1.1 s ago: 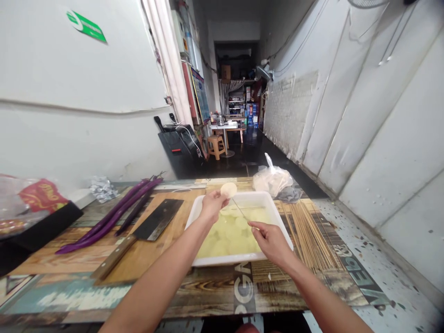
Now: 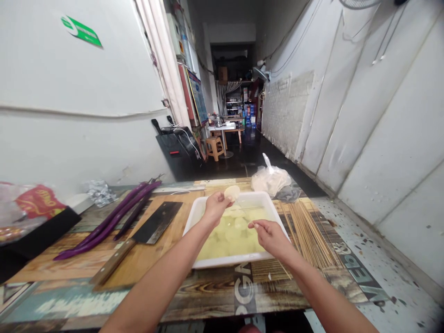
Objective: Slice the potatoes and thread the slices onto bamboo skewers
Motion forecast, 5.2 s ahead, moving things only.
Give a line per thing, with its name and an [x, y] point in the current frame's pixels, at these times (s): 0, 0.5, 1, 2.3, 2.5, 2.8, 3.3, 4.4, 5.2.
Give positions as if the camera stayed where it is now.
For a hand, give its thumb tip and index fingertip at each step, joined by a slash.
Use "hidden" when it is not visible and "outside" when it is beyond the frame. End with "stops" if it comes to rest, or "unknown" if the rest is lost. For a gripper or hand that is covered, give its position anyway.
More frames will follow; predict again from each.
right hand: [254, 225]/[247, 228] [256, 226]/[250, 225] [255, 222]/[251, 228] [263, 230]/[259, 234] [261, 227]/[257, 232] [260, 224]/[258, 229] [258, 225]/[258, 231] [258, 228]/[254, 232] [257, 224]/[254, 230]

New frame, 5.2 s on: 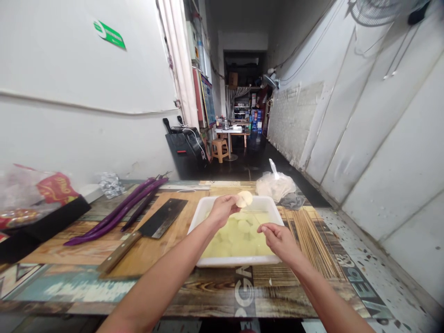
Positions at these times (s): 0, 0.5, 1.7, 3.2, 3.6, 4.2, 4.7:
round potato slice: [244, 199] [253, 204] [260, 213] [258, 224] stops
left hand: [242, 195]/[242, 199] [249, 203]/[249, 205] [245, 234]/[248, 228] [231, 192]/[230, 190] stops
right hand: [262, 227]/[258, 233] [262, 225]/[258, 230] [266, 226]/[262, 230] [268, 235]/[261, 239] stops

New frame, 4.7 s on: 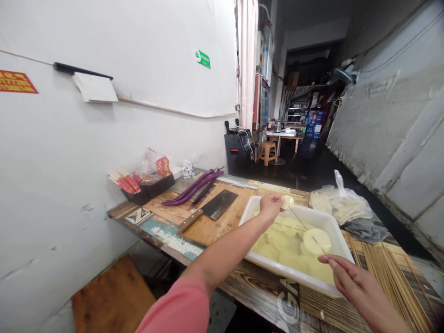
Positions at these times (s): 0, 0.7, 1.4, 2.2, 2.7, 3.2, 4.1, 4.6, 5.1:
bamboo skewer: [306, 228] [312, 234] [318, 234] [316, 234] [314, 234] [311, 234] [305, 236] [308, 236] [309, 238]
round potato slice: [317, 241] [322, 246] [332, 250] [330, 251] [326, 251] [322, 250] [311, 253] [313, 249] [317, 252]
right hand: [328, 261]/[319, 259] [343, 273]/[331, 260] [350, 270]/[336, 271] [348, 276]/[337, 273] [342, 270]/[331, 273] [334, 272]/[325, 275] [320, 276]/[311, 280] [324, 271]/[315, 273] [324, 278]/[315, 273]

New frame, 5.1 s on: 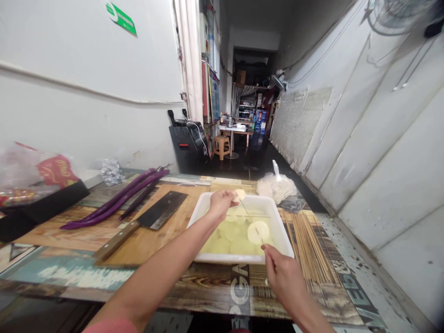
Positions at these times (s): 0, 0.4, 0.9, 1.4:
bamboo skewer: [253, 222] [251, 220] [254, 218] [251, 213]
round potato slice: [259, 232] [255, 231] [255, 218] [252, 215]
smaller round potato slice: [239, 194] [240, 194] [247, 202] [244, 201]
left hand: [238, 192]/[235, 194] [240, 192]/[236, 195] [248, 198]/[243, 201] [248, 196]/[246, 203]
right hand: [264, 253]/[258, 250] [261, 248]/[254, 252] [263, 233]/[257, 233] [263, 228]/[258, 231]

